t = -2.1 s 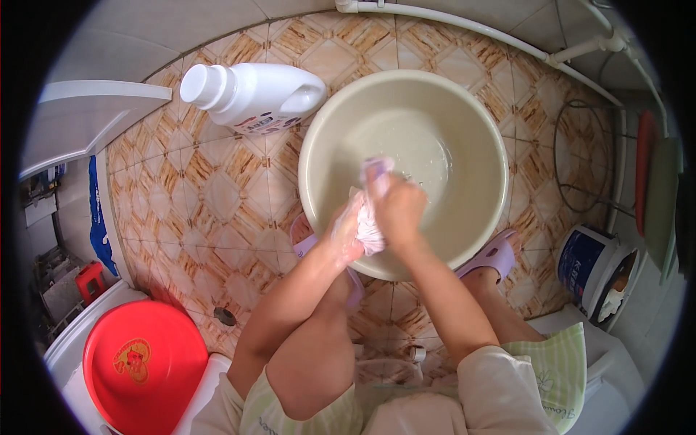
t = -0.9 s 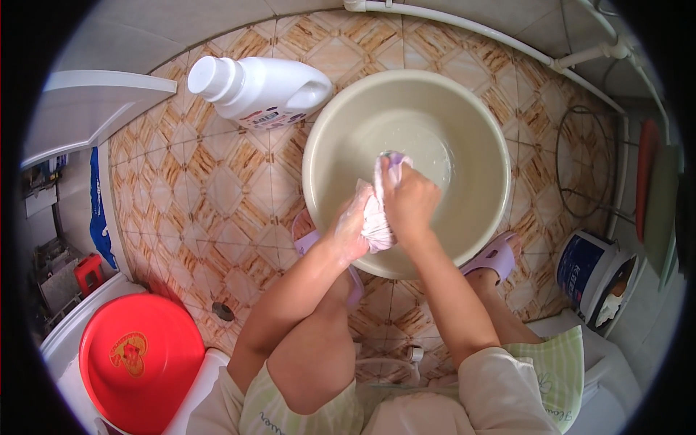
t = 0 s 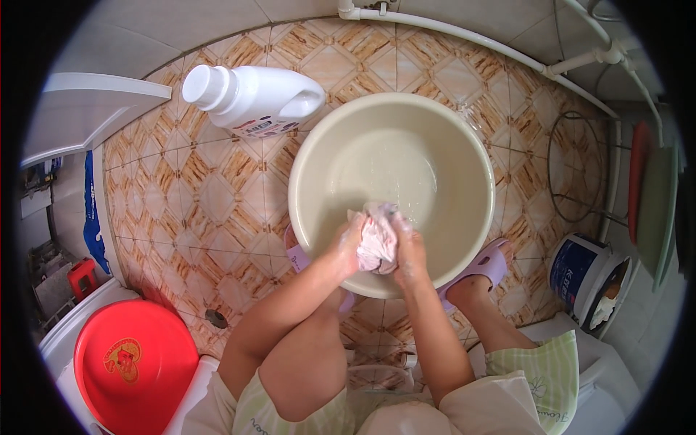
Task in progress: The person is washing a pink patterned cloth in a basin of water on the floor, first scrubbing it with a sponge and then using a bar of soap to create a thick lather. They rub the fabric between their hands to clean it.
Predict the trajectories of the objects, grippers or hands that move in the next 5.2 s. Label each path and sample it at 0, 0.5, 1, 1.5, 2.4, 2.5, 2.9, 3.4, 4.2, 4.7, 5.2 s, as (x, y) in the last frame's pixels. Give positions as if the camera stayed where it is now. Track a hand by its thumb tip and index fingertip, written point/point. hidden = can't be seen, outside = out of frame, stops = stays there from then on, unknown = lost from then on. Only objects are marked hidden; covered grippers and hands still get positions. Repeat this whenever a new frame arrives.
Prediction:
pink patterned cloth: (376, 238) (372, 215) (379, 205) (387, 195) (373, 226) (352, 212) (366, 221) (361, 212) (354, 215) (356, 211) (363, 221)
left hand: (360, 211)/(379, 212) (362, 196)/(384, 188) (353, 179)/(377, 177) (363, 204)/(369, 197) (362, 197)/(382, 194) (351, 201)/(369, 202) (363, 196)/(378, 201) (363, 198)/(381, 200) (369, 204)/(395, 195) (363, 202)/(380, 195) (357, 207)/(371, 198)
right hand: (394, 216)/(384, 222) (347, 214)/(358, 218) (407, 161)/(398, 173) (418, 188)/(410, 185) (357, 214)/(370, 219) (326, 235)/(343, 239) (355, 204)/(374, 219) (342, 214)/(362, 227) (345, 218)/(364, 230) (351, 225)/(361, 228) (347, 222)/(356, 229)

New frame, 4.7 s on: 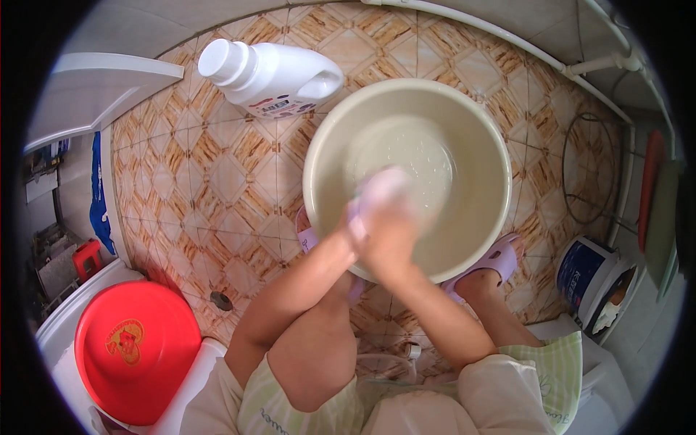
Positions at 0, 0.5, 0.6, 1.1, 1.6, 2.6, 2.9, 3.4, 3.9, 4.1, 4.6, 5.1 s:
pink patterned cloth: (376, 197) (383, 208) (373, 204) (385, 191) (382, 207) (382, 192) (383, 197) (373, 188) (386, 184) (397, 185) (389, 215) (388, 205)
left hand: (384, 189)/(401, 183) (377, 193)/(391, 186) (375, 190)/(391, 184) (379, 186)/(397, 184) (381, 186)/(394, 180) (381, 182)/(396, 177) (371, 174)/(391, 173) (376, 173)/(393, 165) (350, 173)/(363, 170) (347, 189)/(351, 170) (382, 202)/(404, 194) (364, 181)/(379, 177)
right hand: (370, 211)/(380, 215) (367, 208)/(375, 216) (357, 214)/(370, 221) (355, 215)/(368, 222) (379, 209)/(383, 211) (372, 196)/(385, 209) (384, 183)/(397, 197) (358, 196)/(376, 208) (428, 161)/(423, 170) (438, 155)/(427, 156) (459, 153)/(447, 158) (425, 188)/(421, 194)

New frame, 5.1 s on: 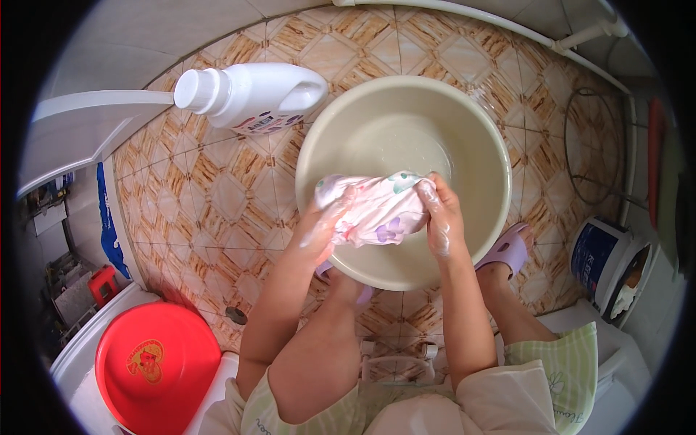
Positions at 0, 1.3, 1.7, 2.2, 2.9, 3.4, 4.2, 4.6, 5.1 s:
pink patterned cloth: (377, 209) (363, 200) (392, 199) (392, 203) (371, 203) (374, 215) (367, 217) (376, 202) (374, 216)
left hand: (350, 188)/(366, 181) (358, 178)/(374, 181) (371, 193)/(392, 192) (376, 202)/(394, 199) (373, 198)/(393, 193) (359, 180)/(382, 183) (362, 186)/(385, 185) (377, 183)/(399, 189) (355, 188)/(381, 187)
right hand: (414, 187)/(411, 194) (363, 209)/(364, 215) (363, 194)/(374, 211) (368, 207)/(376, 222) (365, 201)/(372, 219) (395, 174)/(396, 193) (363, 183)/(370, 198) (358, 202)/(367, 216) (389, 169)/(387, 181)

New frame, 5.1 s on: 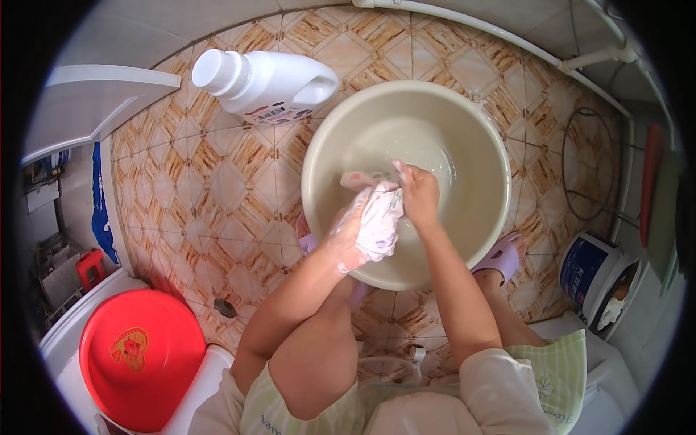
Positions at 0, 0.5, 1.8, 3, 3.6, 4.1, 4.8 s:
pink patterned cloth: (377, 215) (366, 197) (368, 202) (372, 198) (392, 194) (378, 201) (383, 211)
left hand: (362, 186)/(387, 188) (338, 167)/(367, 167) (370, 184)/(387, 186) (381, 185)/(395, 189) (364, 175)/(378, 174) (366, 191)/(401, 195) (379, 192)/(398, 195)
right hand: (395, 171)/(392, 183) (363, 233)/(362, 216) (364, 208)/(371, 211) (366, 215)/(373, 217) (437, 183)/(433, 181) (345, 204)/(367, 219) (347, 212)/(363, 224)

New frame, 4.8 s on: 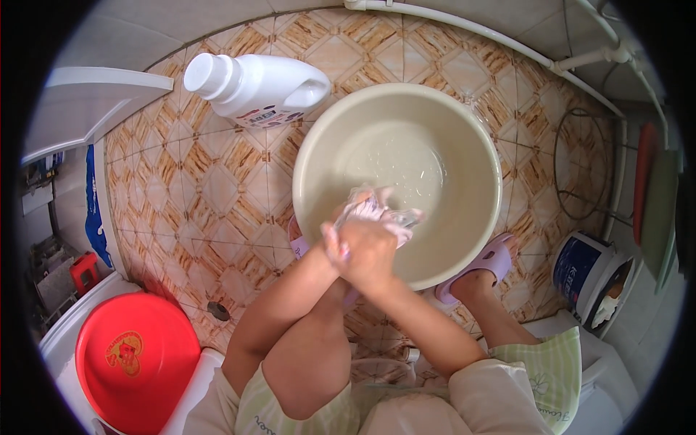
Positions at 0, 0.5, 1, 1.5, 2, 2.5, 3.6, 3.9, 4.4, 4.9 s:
pink patterned cloth: (375, 212) (365, 204) (373, 216) (376, 193) (372, 199) (382, 202) (363, 208) (367, 206) (375, 216) (379, 197)
left hand: (371, 193)/(391, 197) (371, 206)/(385, 198) (375, 190)/(390, 182) (384, 188)/(404, 185) (369, 185)/(385, 183) (351, 177)/(372, 176) (364, 191)/(387, 182) (371, 191)/(387, 192) (373, 191)/(388, 197) (345, 166)/(355, 175)
right hand: (340, 214)/(355, 225) (350, 210)/(360, 222) (371, 188)/(382, 204) (375, 197)/(378, 207) (353, 206)/(365, 218) (424, 184)/(412, 180) (355, 196)/(364, 209) (361, 201)/(360, 212) (386, 180)/(391, 197) (437, 181)/(426, 183)

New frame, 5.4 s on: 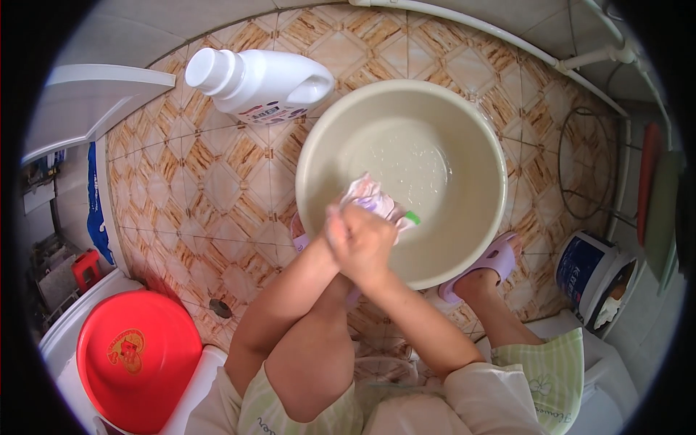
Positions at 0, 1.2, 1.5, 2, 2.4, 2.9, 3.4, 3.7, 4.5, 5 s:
pink patterned cloth: (375, 203) (385, 203) (374, 193) (387, 192) (366, 199) (371, 209) (375, 216) (373, 215) (372, 216) (377, 201)
left hand: (364, 194)/(382, 197) (360, 197)/(369, 192) (354, 189)/(361, 165) (376, 220)/(379, 204) (363, 183)/(378, 181) (373, 190)/(394, 182) (370, 190)/(390, 189) (367, 185)/(394, 183) (361, 189)/(386, 191) (358, 182)/(381, 181)
right hand: (351, 197)/(362, 215) (440, 172)/(436, 197) (409, 197)/(400, 202) (426, 189)/(430, 202) (393, 188)/(396, 205) (372, 179)/(376, 201) (373, 183)/(379, 205) (364, 185)/(370, 205) (383, 167)/(384, 191) (358, 190)/(364, 210)

